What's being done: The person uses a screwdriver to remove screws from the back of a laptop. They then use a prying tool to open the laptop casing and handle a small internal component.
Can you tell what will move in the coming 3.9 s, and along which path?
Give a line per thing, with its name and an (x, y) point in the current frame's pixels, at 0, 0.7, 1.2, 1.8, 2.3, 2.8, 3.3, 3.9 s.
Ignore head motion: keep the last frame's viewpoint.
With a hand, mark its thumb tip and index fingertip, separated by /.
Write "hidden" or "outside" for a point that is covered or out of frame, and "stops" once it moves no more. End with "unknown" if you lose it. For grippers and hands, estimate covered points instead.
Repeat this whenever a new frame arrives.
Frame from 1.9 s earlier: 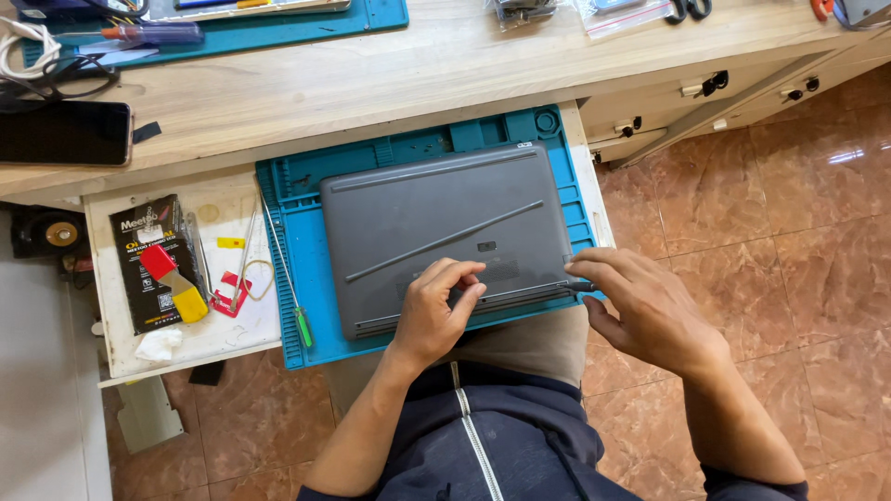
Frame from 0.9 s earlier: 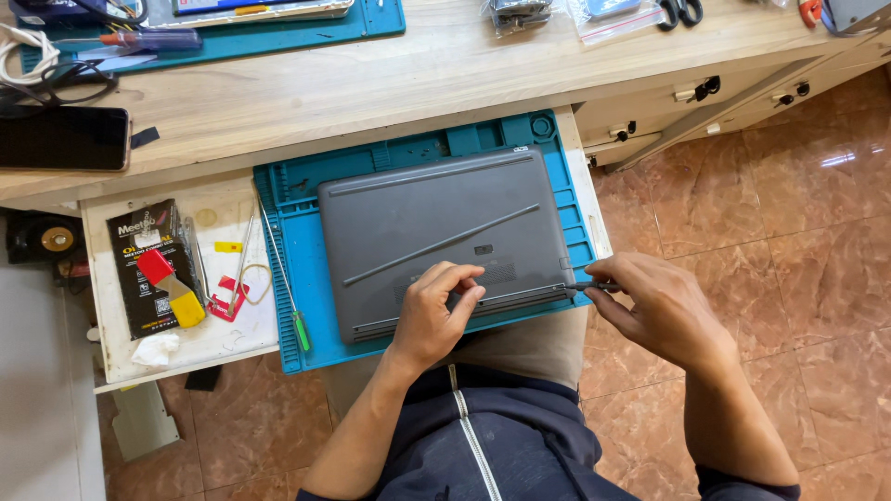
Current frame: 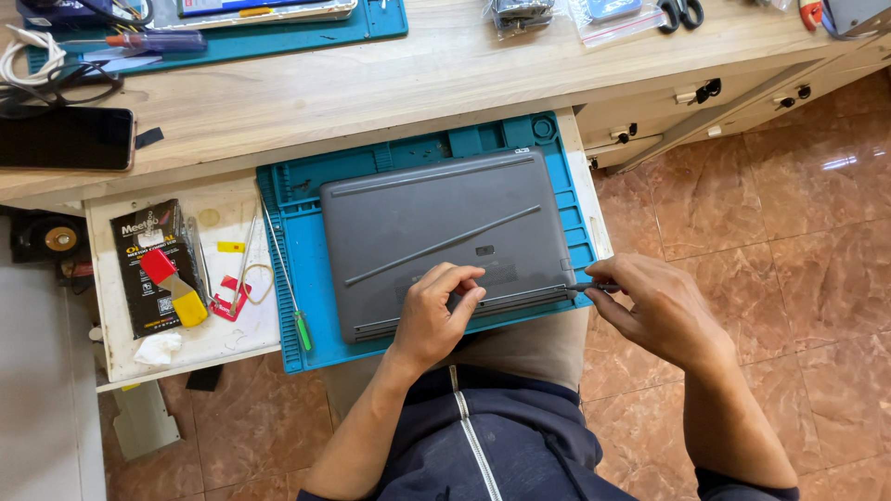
left hand: (482, 288)/(484, 273) (482, 288)/(485, 273) (481, 289)/(483, 274) (481, 289)/(484, 274) (482, 289)/(485, 275) (480, 286)/(483, 269) (388, 180)/(388, 166) (410, 158)/(409, 148)

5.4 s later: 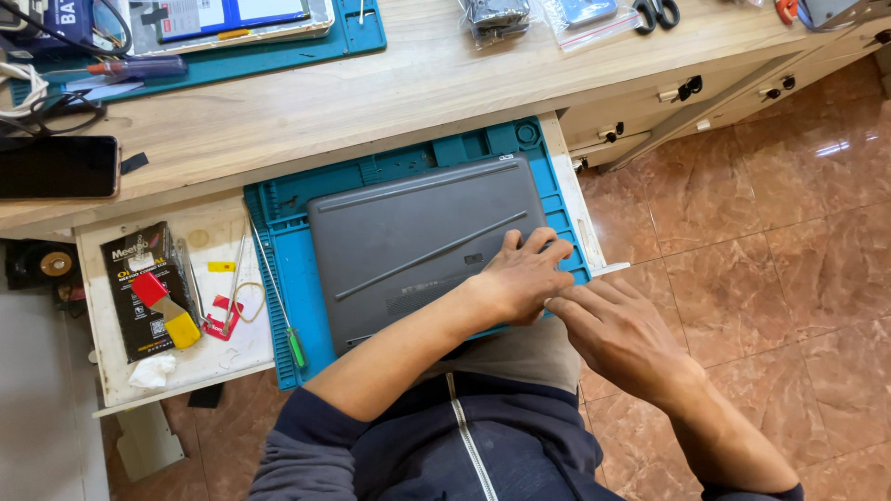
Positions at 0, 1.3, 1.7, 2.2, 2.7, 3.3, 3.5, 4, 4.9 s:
left hand: (536, 309)/(550, 292) (535, 312)/(553, 291) (538, 311)/(554, 291) (541, 311)/(551, 293) (539, 307)/(551, 290) (539, 307)/(551, 293) (539, 310)/(548, 295) (538, 310)/(542, 296) (517, 310)/(525, 281)
right hand: (564, 308)/(560, 310) (562, 308)/(578, 318) (568, 311)/(575, 319) (574, 308)/(571, 311) (571, 309)/(572, 315) (550, 314)/(551, 324) (555, 309)/(557, 321) (559, 314)/(570, 326) (574, 303)/(576, 297)

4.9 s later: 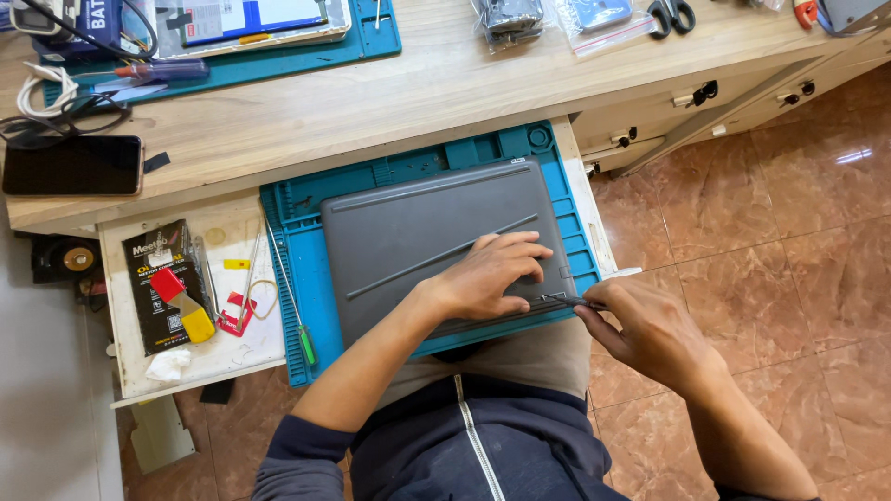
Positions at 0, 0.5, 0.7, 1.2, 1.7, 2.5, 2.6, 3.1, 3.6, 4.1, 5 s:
precision screwdriver with red cap: (585, 302) (583, 301) (580, 300) (580, 295) (605, 271) (490, 119) (457, 79) (414, 49) hidden hidden (417, 49)
left hand: (527, 312)/(535, 284) (531, 314)/(540, 284) (534, 314)/(541, 286) (535, 302)/(535, 291) (417, 195)/(417, 201) (315, 158)/(286, 129) (321, 164)/(286, 134) (331, 164)/(288, 134) unknown
right hand: (584, 306)/(587, 300) (581, 304)/(583, 298) (578, 302)/(580, 297) (580, 301)/(585, 295) (601, 279)/(612, 265) (492, 127)/(498, 123) (453, 87)/(462, 81) outside outside outside (346, 72)/(332, 53)

